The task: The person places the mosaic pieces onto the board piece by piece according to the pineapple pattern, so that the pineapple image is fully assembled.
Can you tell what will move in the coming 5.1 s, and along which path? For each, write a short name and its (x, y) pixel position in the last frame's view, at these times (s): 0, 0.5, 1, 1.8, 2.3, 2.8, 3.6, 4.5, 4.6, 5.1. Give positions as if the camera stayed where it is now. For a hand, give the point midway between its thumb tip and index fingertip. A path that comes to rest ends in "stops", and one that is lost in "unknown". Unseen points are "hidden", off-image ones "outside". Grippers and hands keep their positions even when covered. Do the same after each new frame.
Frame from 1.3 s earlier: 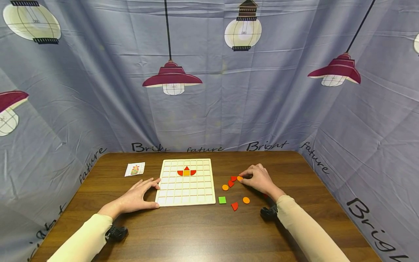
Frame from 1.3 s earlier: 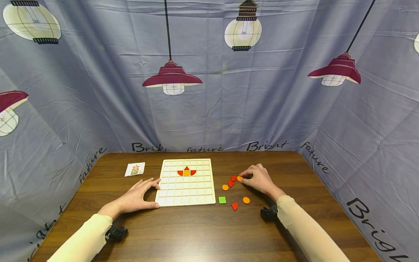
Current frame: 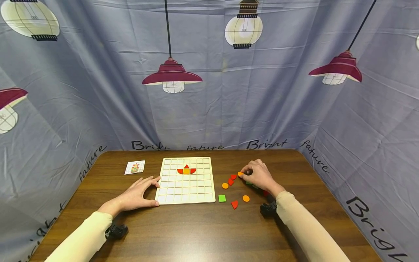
orange round mosaic piece: (240, 174) (217, 171) (194, 176) (186, 177) stops
right hand: (244, 176) (221, 173) (197, 178) (190, 178) (190, 178) (208, 168) (238, 175) stops

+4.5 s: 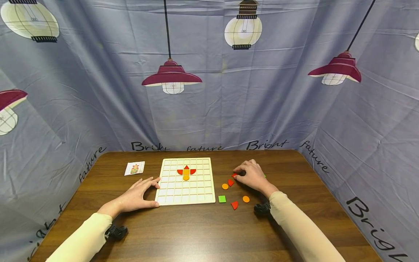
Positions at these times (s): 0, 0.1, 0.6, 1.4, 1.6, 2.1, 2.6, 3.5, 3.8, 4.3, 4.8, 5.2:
red quarter-circle mosaic piece: (234, 176) (235, 175) (234, 176) (234, 176) (234, 177) (211, 173) (193, 177) stops
right hand: (238, 176) (239, 176) (239, 177) (238, 178) (238, 178) (215, 175) (197, 179) (197, 178) (205, 172) (224, 173) (233, 182) (234, 183)

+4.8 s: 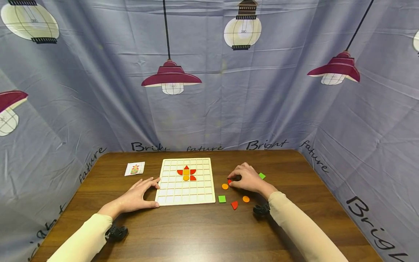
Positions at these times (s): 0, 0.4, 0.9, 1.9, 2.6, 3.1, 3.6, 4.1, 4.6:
red quarter-circle mosaic piece: (230, 182) (230, 183) (231, 183) (231, 182) (200, 174) (180, 177) stops
right hand: (233, 182) (234, 183) (236, 184) (237, 183) (206, 175) (187, 178) (186, 178) (184, 178) (187, 175)

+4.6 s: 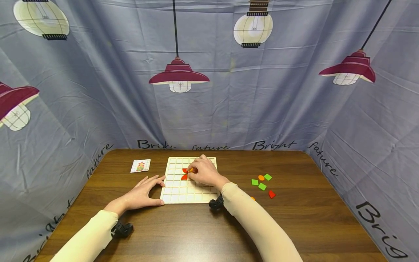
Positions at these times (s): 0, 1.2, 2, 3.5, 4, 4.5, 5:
green square mosaic piece: (268, 177) hidden (268, 177) (268, 176) (252, 169) (214, 175) (193, 182)
right hand: (192, 174) (258, 168) (274, 178) (276, 179) (259, 171) (220, 177) (199, 183)

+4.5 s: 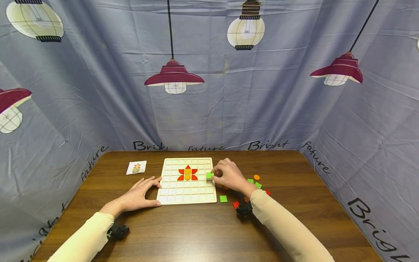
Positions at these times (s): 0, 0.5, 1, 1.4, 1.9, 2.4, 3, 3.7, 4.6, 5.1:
green square mosaic piece: (209, 175) (189, 183) stops
right hand: (216, 177) (195, 183) (194, 184) (194, 184) (213, 173) (240, 173) (258, 181) (263, 187) stops

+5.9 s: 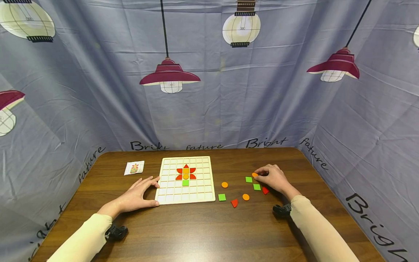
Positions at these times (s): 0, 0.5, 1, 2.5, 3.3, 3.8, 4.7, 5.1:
orange round mosaic piece: (255, 175) (254, 175) (244, 170) (192, 182) stops
right hand: (259, 176) (259, 177) (249, 172) (197, 184) (209, 172) (228, 177) (228, 187) (228, 186)

